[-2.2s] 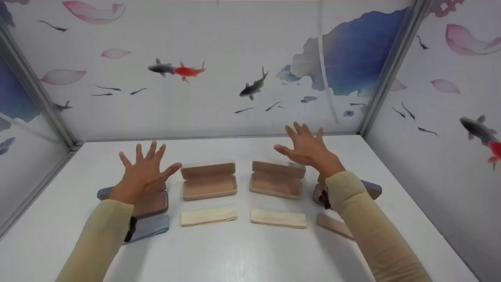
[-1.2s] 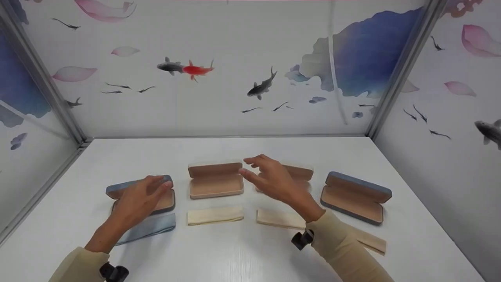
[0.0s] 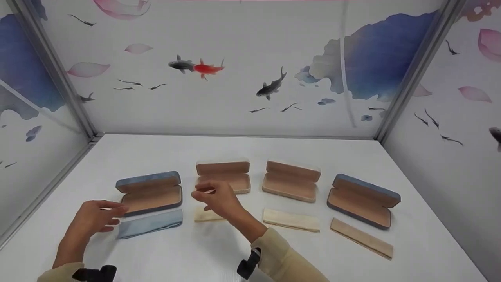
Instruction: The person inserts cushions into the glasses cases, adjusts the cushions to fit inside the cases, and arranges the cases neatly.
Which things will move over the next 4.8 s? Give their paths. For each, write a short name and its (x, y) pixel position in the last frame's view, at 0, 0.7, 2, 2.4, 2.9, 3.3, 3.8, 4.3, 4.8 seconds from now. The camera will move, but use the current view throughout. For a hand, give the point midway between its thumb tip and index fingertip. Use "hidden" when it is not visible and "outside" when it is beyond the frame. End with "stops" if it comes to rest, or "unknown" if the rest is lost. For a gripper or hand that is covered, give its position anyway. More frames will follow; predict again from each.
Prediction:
light blue folded cloth: (150, 223) (150, 223) (150, 224) (150, 223) (144, 210) (148, 202) stops
left hand: (129, 207) (131, 220) (131, 224) (129, 222) (127, 207) (128, 201) stops
right hand: (198, 191) (189, 201) (182, 214) (182, 211) (181, 202) (181, 194) (180, 187) stops

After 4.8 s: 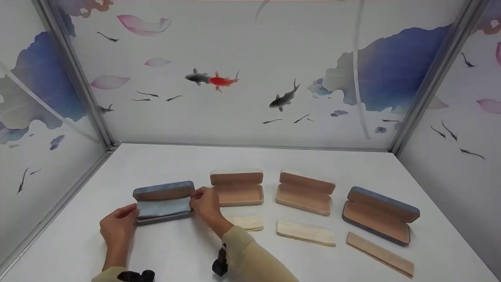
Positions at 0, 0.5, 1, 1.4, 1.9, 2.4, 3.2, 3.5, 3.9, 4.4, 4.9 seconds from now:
left hand: (142, 208) (143, 210) (143, 209) (142, 209) (144, 209) (137, 208) (133, 198) (133, 196) (137, 193) (141, 192) (143, 195)
right hand: (196, 198) (195, 200) (195, 203) (194, 205) (200, 203) (197, 201) (195, 182) (199, 178) (196, 182) (191, 187) (192, 189)

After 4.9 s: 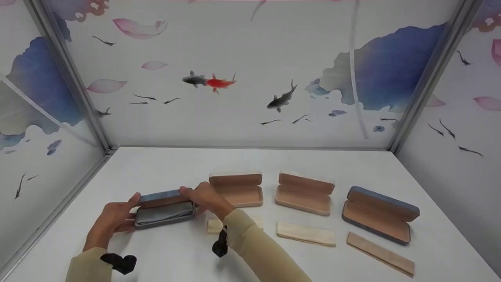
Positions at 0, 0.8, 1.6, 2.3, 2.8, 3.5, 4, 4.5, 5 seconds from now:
left hand: (141, 199) (142, 204) (143, 210) (145, 216) (145, 216) (150, 191) (182, 182) (208, 190) (217, 204)
right hand: (191, 192) (191, 198) (191, 206) (194, 204) (190, 206) (199, 185) (225, 183) (251, 187) (256, 200)

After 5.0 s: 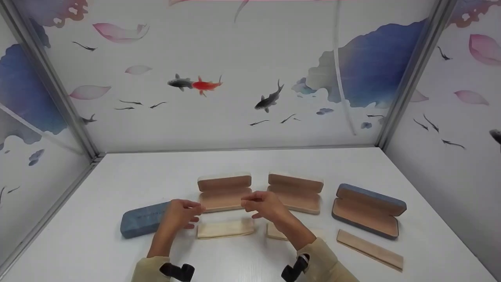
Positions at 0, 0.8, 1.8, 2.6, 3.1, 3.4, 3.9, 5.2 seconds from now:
cream folded cloth: (225, 229) (225, 229) (223, 229) (223, 223) (226, 211) (226, 204) (223, 199) (223, 198)
left hand: (206, 208) (207, 220) (206, 229) (206, 218) (206, 208) (208, 200) (204, 197) (205, 195)
right hand: (246, 202) (251, 215) (252, 223) (251, 217) (254, 204) (254, 198) (251, 193) (250, 191)

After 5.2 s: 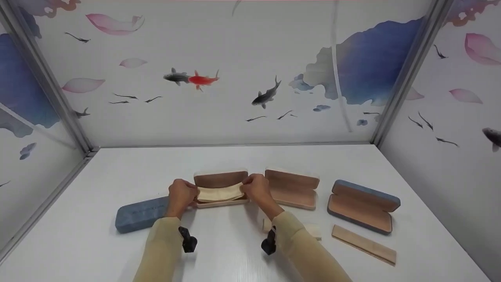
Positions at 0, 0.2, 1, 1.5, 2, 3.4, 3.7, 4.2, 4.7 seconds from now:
left hand: (201, 190) (202, 191) (196, 183) (201, 175) (202, 177) (205, 185) stops
right hand: (246, 187) (247, 187) (249, 182) (253, 170) (249, 172) (250, 178) (248, 180) (245, 186) (245, 189)

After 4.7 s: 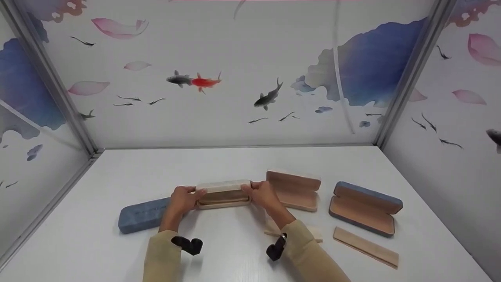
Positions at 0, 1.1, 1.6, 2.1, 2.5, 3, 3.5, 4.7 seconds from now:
left hand: (206, 190) (207, 193) (207, 194) (209, 197) (209, 197) (208, 196) (213, 180) (266, 200)
right hand: (247, 190) (247, 194) (248, 192) (248, 194) (249, 193) (250, 190) (263, 186) (315, 211)

